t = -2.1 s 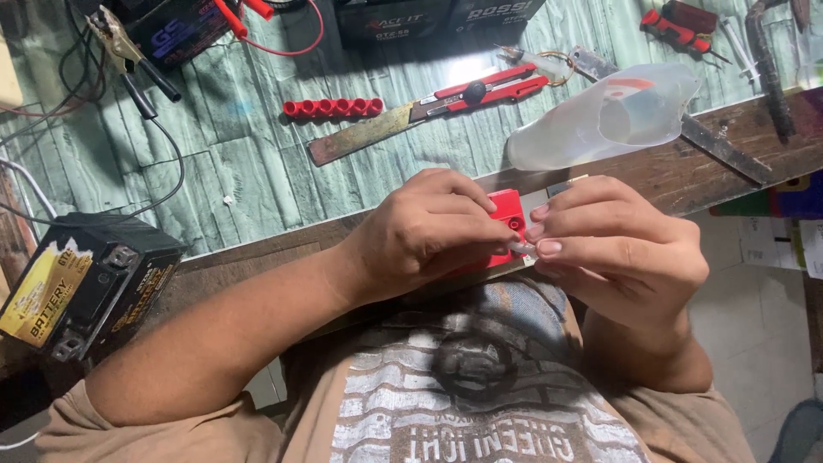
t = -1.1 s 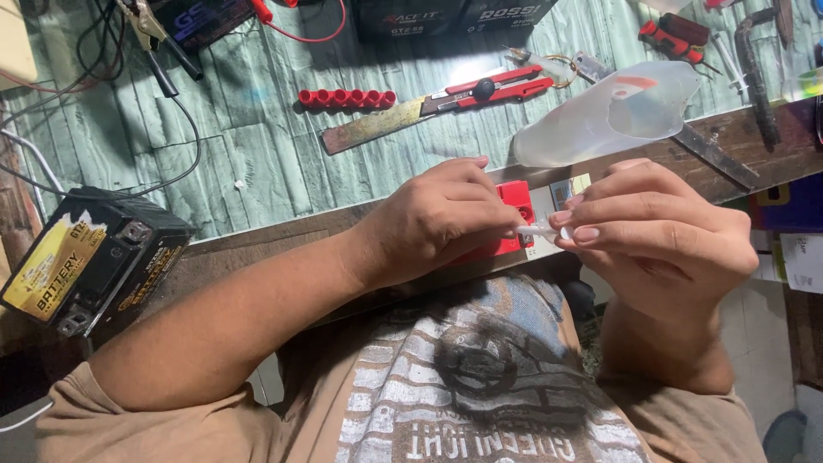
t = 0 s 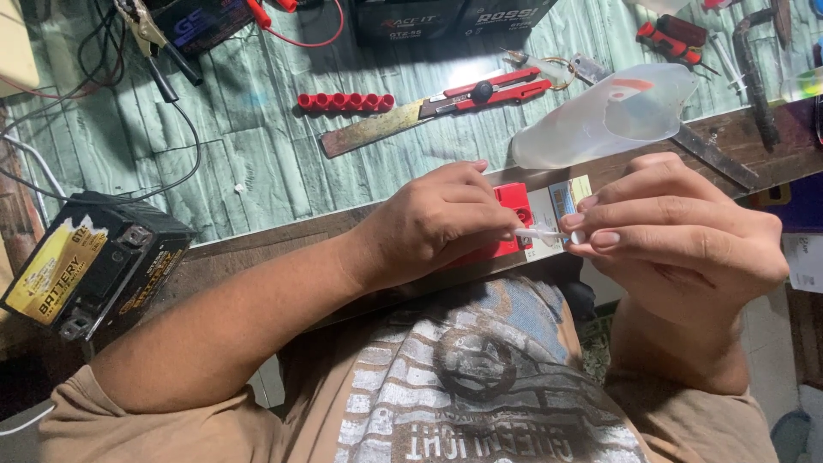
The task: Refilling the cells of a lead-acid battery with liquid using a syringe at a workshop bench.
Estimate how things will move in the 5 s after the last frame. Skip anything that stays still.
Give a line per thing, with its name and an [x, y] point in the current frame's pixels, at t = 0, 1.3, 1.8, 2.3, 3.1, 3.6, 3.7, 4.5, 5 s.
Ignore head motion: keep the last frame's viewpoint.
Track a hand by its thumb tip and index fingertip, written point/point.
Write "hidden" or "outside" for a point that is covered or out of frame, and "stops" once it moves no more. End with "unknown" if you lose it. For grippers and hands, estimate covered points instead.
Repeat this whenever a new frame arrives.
right hand: [568, 252]/[592, 235] [584, 238]/[617, 239] [593, 238]/[627, 241] [602, 234]/[632, 244] [621, 232]/[639, 253] [637, 236]/[641, 254] [658, 238]/[637, 252] [647, 222]/[679, 243] [545, 247]/[658, 217]

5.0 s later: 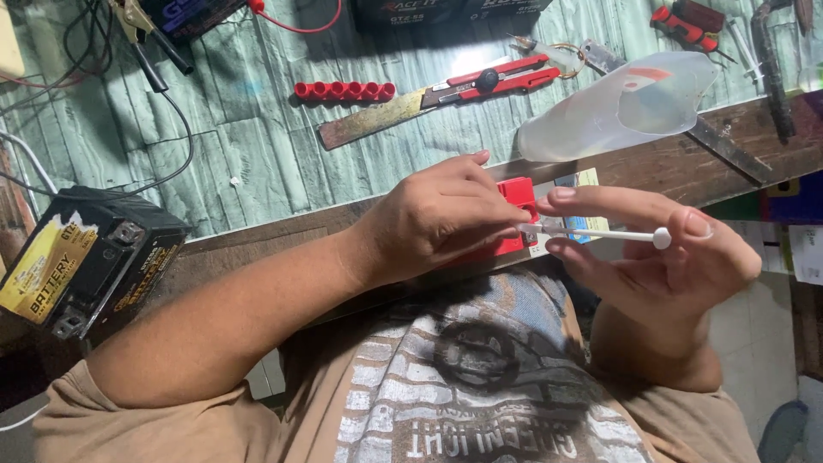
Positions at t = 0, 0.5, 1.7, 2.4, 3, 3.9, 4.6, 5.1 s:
thin clear syringe with white plunger: [553, 230] [600, 231] outside [819, 104] [814, 105] hidden [568, 231] [528, 223]
left hand: [512, 244]/[527, 218] [491, 209]/[516, 189] [472, 195]/[492, 181] [474, 192]/[495, 179] [473, 194]/[497, 179] [463, 184]/[495, 180] stops
right hand: [551, 247]/[675, 223] [577, 238]/[795, 225] outside outside outside unknown

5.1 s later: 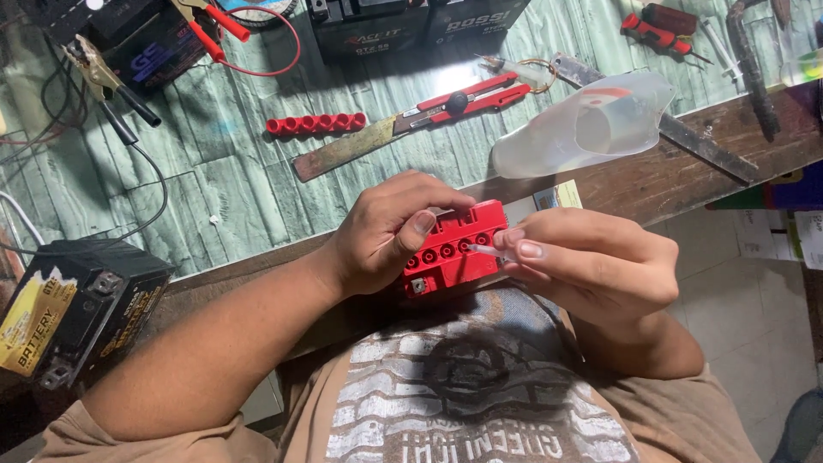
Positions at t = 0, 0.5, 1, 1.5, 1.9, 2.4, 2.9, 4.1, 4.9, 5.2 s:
thin clear syringe with white plunger: [495, 252] [478, 248] [490, 241] [493, 245] [495, 254] [496, 264] [502, 264] [504, 266] [506, 257] [515, 251]
left hand: [429, 218]/[468, 205] [445, 220]/[471, 209] [469, 259]/[489, 238] [471, 262]/[484, 243] [470, 265]/[488, 249] [471, 258]/[486, 248] [470, 257]/[484, 246] [476, 263]/[488, 245] [470, 264]/[486, 244] [455, 241]/[482, 215]
right hand: [508, 269]/[523, 246] [492, 260]/[496, 235] [499, 266]/[501, 240] [496, 278]/[492, 259] [509, 286]/[506, 272] [521, 291]/[523, 279] [541, 293]/[540, 283] [569, 290]/[585, 295] [511, 300]/[562, 263] [507, 266]/[612, 245]

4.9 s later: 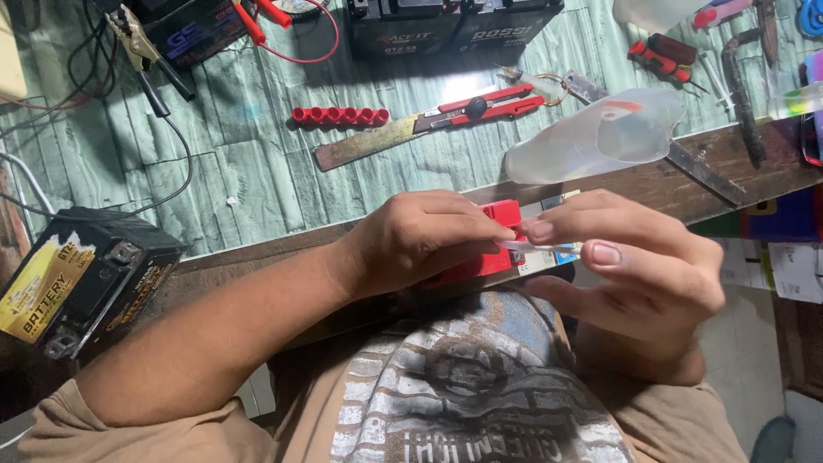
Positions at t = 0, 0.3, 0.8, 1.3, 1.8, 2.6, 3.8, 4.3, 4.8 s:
thin clear syringe with white plunger: [530, 247] [543, 238] [666, 212] [776, 142] [758, 139] [772, 136] [570, 237] [548, 236] [547, 235]
left hand: [490, 254]/[507, 236] [479, 231]/[505, 208] [462, 208]/[488, 186] [461, 212]/[484, 194] [462, 213]/[483, 199] [462, 214]/[484, 199] [460, 202]/[486, 197] stops
right hand: [532, 287]/[594, 246] [527, 257]/[647, 226] [668, 182]/[780, 198] outside/[822, 152] [810, 139]/[813, 147] [822, 139]/[813, 151] [602, 235]/[639, 231] [568, 235]/[614, 238] [563, 236]/[595, 235]

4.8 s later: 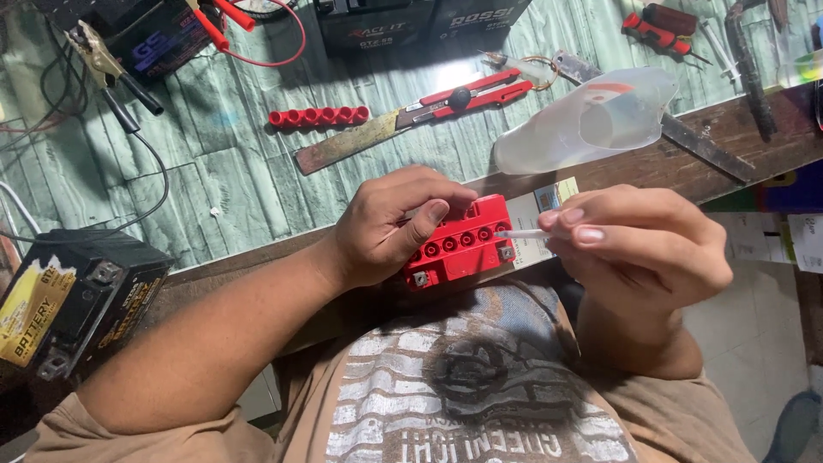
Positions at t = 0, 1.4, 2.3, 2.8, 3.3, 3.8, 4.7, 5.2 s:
thin clear syringe with white plunger: [530, 234] [513, 229] [520, 235] [522, 236] stops
left hand: [442, 206]/[471, 197] [492, 239]/[512, 223] [489, 238]/[511, 225] stops
right hand: [548, 234]/[579, 233] [527, 246]/[531, 235] [539, 243]/[542, 235] [543, 245]/[553, 241] [546, 245]/[568, 235] [545, 244]/[585, 237] [565, 236]/[614, 238] [593, 245]/[622, 236]

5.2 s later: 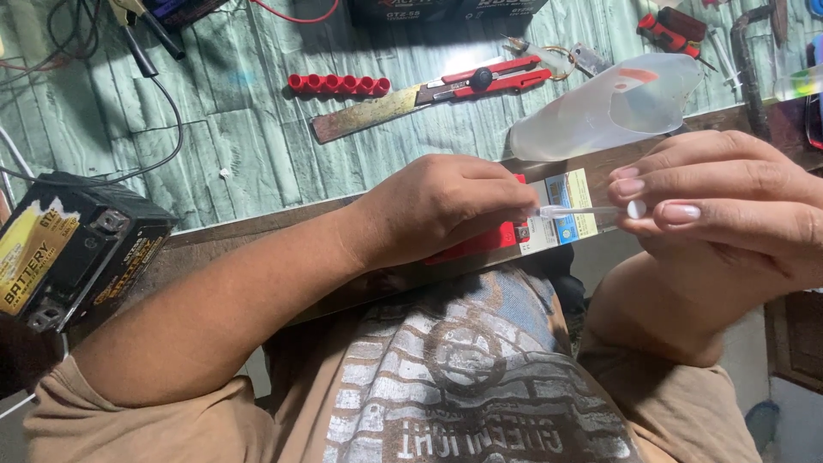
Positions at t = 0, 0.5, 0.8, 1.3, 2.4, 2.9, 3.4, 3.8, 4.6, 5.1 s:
thin clear syringe with white plunger: [554, 211] [555, 212] [557, 212] [563, 209] [775, 143] [750, 146] [774, 145] [740, 149] [781, 146] [794, 146]
left hand: [513, 217]/[533, 204] [514, 218]/[534, 204] [516, 221]/[535, 202] [519, 221]/[537, 199] [492, 184]/[508, 147] [488, 184]/[506, 160] stops
right hand: [624, 219]/[654, 210] [626, 204]/[671, 223] [628, 207]/[674, 215] [540, 220]/[661, 158] [718, 160]/outside [742, 152]/outside [772, 143]/outside [764, 146]/outside [815, 153]/outside outside

